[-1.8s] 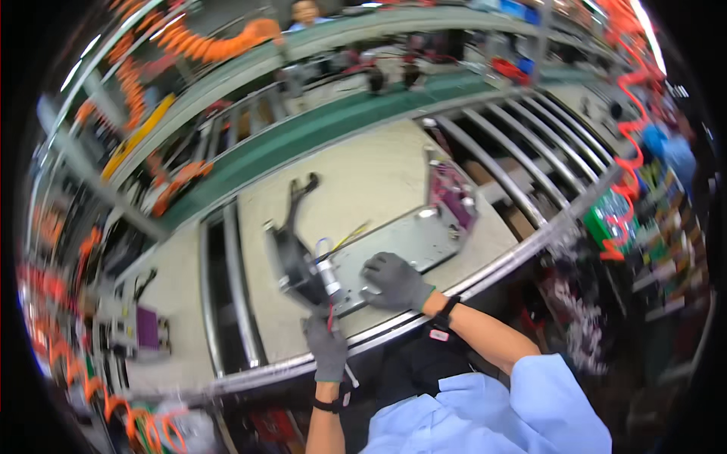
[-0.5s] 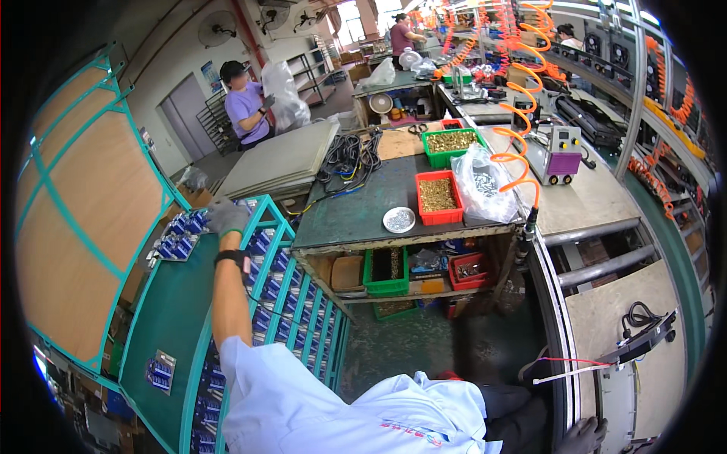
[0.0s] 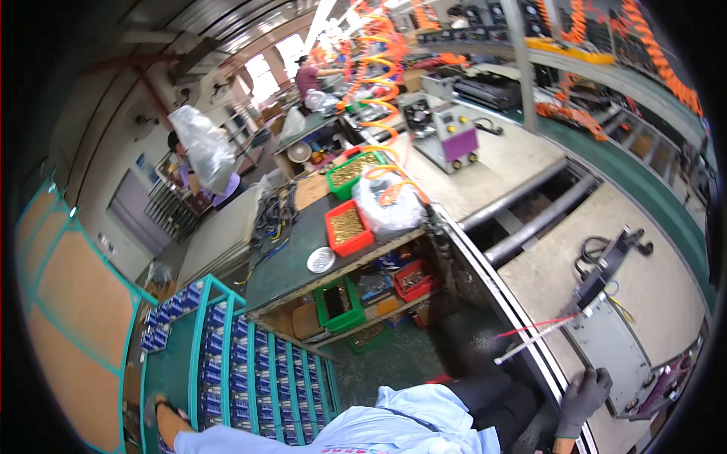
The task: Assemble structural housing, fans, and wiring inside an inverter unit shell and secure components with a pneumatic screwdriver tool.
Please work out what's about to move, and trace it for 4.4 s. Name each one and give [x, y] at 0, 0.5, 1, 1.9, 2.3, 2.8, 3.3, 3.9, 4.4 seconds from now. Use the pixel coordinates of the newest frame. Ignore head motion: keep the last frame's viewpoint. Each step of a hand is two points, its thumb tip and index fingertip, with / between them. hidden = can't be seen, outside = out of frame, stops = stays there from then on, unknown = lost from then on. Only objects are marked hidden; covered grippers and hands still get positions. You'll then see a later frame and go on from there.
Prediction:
circuit board with four blue capacitors: [188, 423] [228, 379] [330, 269] [616, 345] [616, 342] [619, 340] [615, 341] [613, 340] [610, 337]
left hand: [177, 379]/[168, 386] [174, 408]/[170, 418] [303, 286]/[280, 249] [599, 340]/[628, 322] [602, 332]/[630, 317] [598, 331]/[628, 318] [600, 327]/[628, 315] [594, 362]/[626, 319] [592, 365]/[619, 331]
right hand: [584, 377]/[591, 374] [583, 379]/[588, 377] [585, 377]/[592, 371] [592, 399]/[609, 394] [587, 402]/[601, 396] [586, 404]/[600, 394] [588, 404]/[602, 396] [607, 378]/[616, 362] [605, 382]/[614, 366]

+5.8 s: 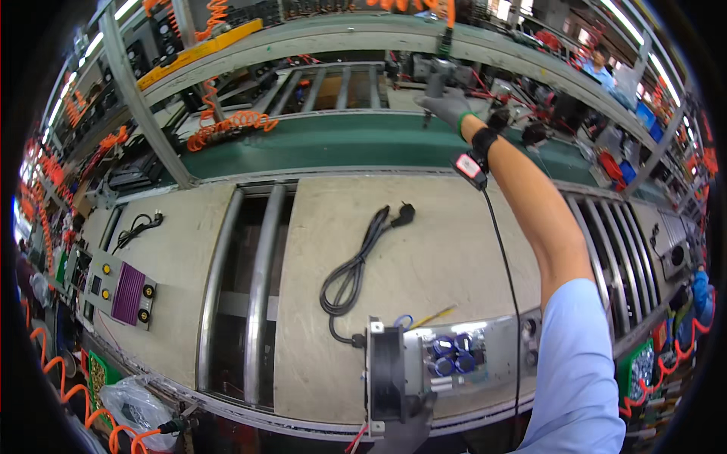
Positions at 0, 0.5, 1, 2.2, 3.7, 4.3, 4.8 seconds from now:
inverter chassis with fan and purple panel: [475, 358] [485, 354] [467, 374] stops
pneumatic screwdriver with orange coiled hose: [436, 83] [444, 67] hidden [544, 411] [540, 430] [535, 427] [529, 426]
small round dish of silver screws: outside outside outside [453, 431] [458, 418] stops
left hand: [426, 418]/[434, 395] [430, 411]/[432, 385] outside [452, 439]/[447, 413] [465, 427]/[461, 405] stops
right hand: [417, 100]/[435, 100] [439, 70]/[440, 69] unknown

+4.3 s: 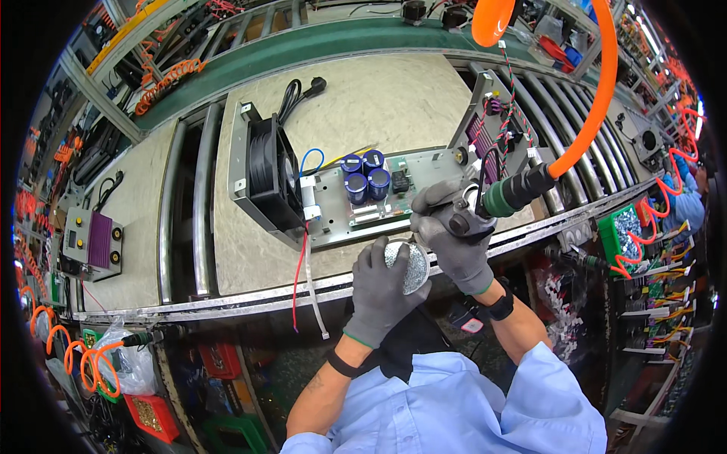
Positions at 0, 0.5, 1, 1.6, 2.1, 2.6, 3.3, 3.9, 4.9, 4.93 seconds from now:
pneumatic screwdriver with orange coiled hose: [467, 216] [460, 217] [470, 219] [465, 221] [446, 210] [477, 154] [470, 143] [458, 215] [374, 171] [370, 171]
right hand: [419, 218]/[424, 204] [412, 223]/[417, 209] [420, 223]/[427, 203] [417, 226]/[423, 206] [408, 219]/[413, 201] [432, 160]/[439, 149] [433, 155]/[438, 139] [413, 217]/[419, 207] [334, 185]/[337, 169] [331, 185]/[334, 169]

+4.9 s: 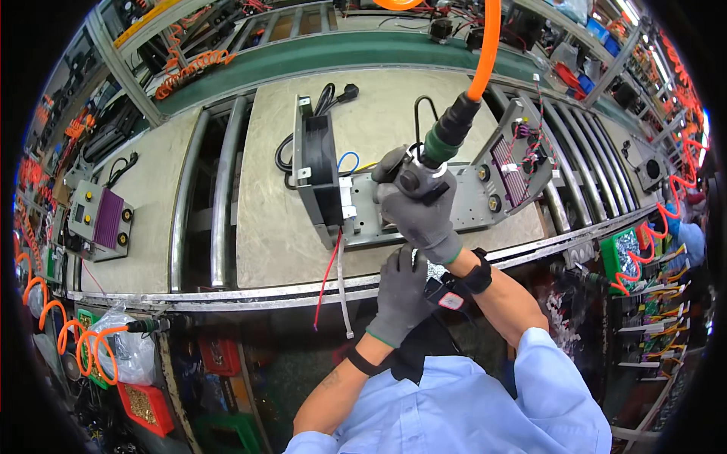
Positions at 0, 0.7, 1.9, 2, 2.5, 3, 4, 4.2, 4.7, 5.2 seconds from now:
pneumatic screwdriver with orange coiled hose: [418, 177] [393, 159] [495, 189] [493, 148] [461, 129] [496, 172] [489, 209] [465, 130] [390, 129] [364, 21]
right hand: [380, 186]/[386, 172] [370, 180]/[373, 165] [453, 185]/[467, 177] [458, 150]/[472, 141] [440, 122]/[450, 119] [457, 167]/[465, 148] [441, 205]/[447, 184] [409, 127]/[416, 113] [359, 128]/[362, 120] [344, 8]/[349, 8]

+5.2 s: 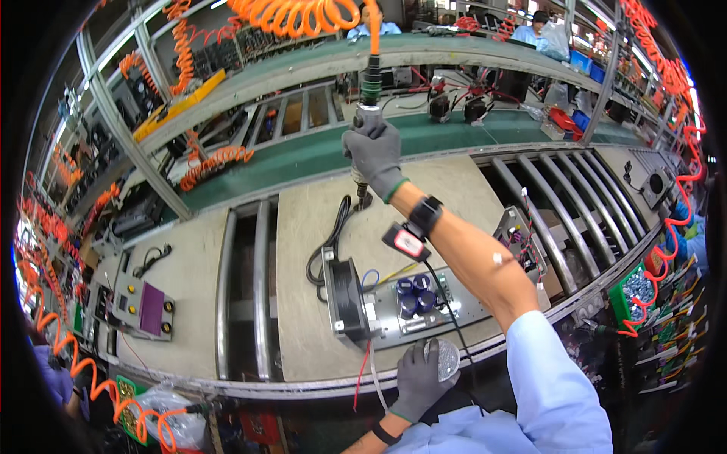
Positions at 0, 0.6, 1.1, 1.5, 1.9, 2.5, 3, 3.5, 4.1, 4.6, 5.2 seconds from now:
pneumatic screwdriver with orange coiled hose: [367, 127] [366, 82] [362, 98] stops
small round dish of silver screws: [440, 360] [437, 368] [432, 365] [291, 453] outside outside stops
thin brown wire: [398, 274] [398, 274] [398, 274] [398, 274] [398, 274] [398, 274] [398, 274] [366, 276] [377, 306] [387, 306] [397, 300]
left hand: [453, 372]/[435, 342] [452, 380]/[429, 347] [445, 380]/[429, 351] [307, 451]/[273, 447] outside [299, 421]/[293, 413] [394, 357]/[391, 347] [395, 358]/[389, 349] [387, 318]/[398, 323] [401, 316]/[405, 324] [404, 331]/[403, 322]
right hand: [348, 135]/[353, 134] [355, 90]/[358, 95] [374, 155]/[371, 150] [449, 268]/[448, 252] [432, 319]/[443, 289] [425, 329]/[437, 298] [426, 278]/[422, 267] [383, 265]/[384, 260] [396, 331]/[401, 325] [408, 340]/[414, 342] [427, 315]/[423, 308]

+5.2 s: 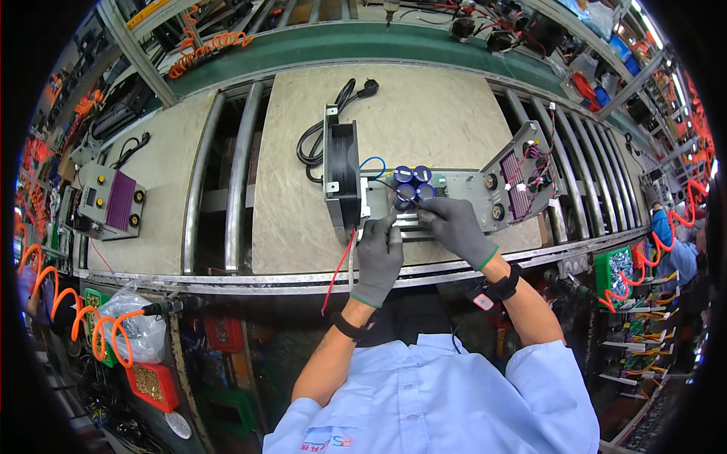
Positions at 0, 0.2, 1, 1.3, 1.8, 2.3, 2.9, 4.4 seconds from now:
thin brown wire: [393, 190] [395, 191] [398, 195] [400, 197] [403, 202] [399, 198] [396, 201] hidden
white sleeved cable with connector: [351, 261] [351, 261] [351, 261] [351, 261] [351, 261] [357, 248] [367, 281] [418, 179]
left hand: [394, 228]/[395, 218] [396, 230]/[395, 216] [396, 227]/[395, 217] [396, 228]/[395, 218] [397, 229]/[395, 218] [376, 262]/[372, 250] [349, 281]/[347, 277] [400, 212]/[387, 179]
right hand: [423, 214]/[419, 206] [423, 220]/[420, 215] [431, 217]/[430, 211] [429, 219]/[430, 213] [430, 223]/[433, 219] [426, 223]/[428, 215] [365, 280]/[365, 286] [431, 213]/[435, 220]

